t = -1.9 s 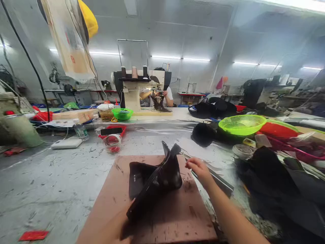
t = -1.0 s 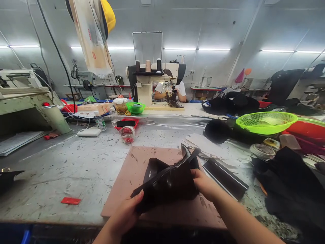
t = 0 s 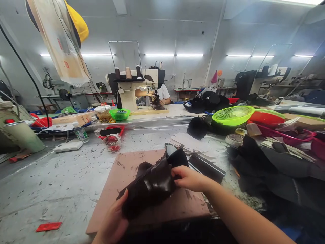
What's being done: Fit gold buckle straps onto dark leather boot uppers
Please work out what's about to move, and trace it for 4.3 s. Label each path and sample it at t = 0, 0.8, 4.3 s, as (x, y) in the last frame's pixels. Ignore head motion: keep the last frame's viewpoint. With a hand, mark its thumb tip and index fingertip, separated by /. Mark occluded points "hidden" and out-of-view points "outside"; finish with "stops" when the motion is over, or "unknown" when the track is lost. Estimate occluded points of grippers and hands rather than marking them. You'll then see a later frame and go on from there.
dark leather boot upper: (152, 183) (153, 180) (161, 160)
right hand: (175, 184)/(173, 184) (176, 192)/(176, 191) (181, 164)/(174, 164)

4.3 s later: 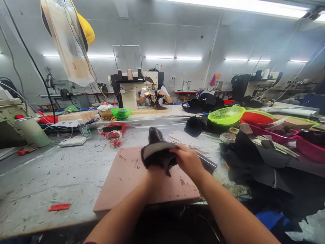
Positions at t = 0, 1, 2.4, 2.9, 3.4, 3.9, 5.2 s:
dark leather boot upper: (158, 150) (165, 156) (167, 159) (167, 157) (158, 163) (158, 162) (154, 155)
right hand: (176, 154)/(170, 154) (169, 168)/(171, 166) (171, 155)/(169, 166) (167, 160)/(166, 164) (175, 191)/(169, 171) (178, 174)/(180, 174) (161, 161)/(153, 162)

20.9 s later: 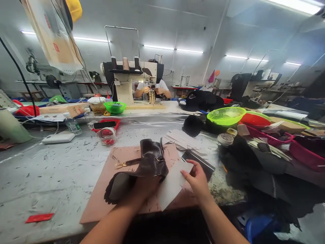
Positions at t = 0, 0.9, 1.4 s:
white paper sheet: (174, 182) (196, 175) (184, 179)
right hand: (182, 171)/(186, 163) (198, 174)/(195, 173) (193, 178)/(189, 170)

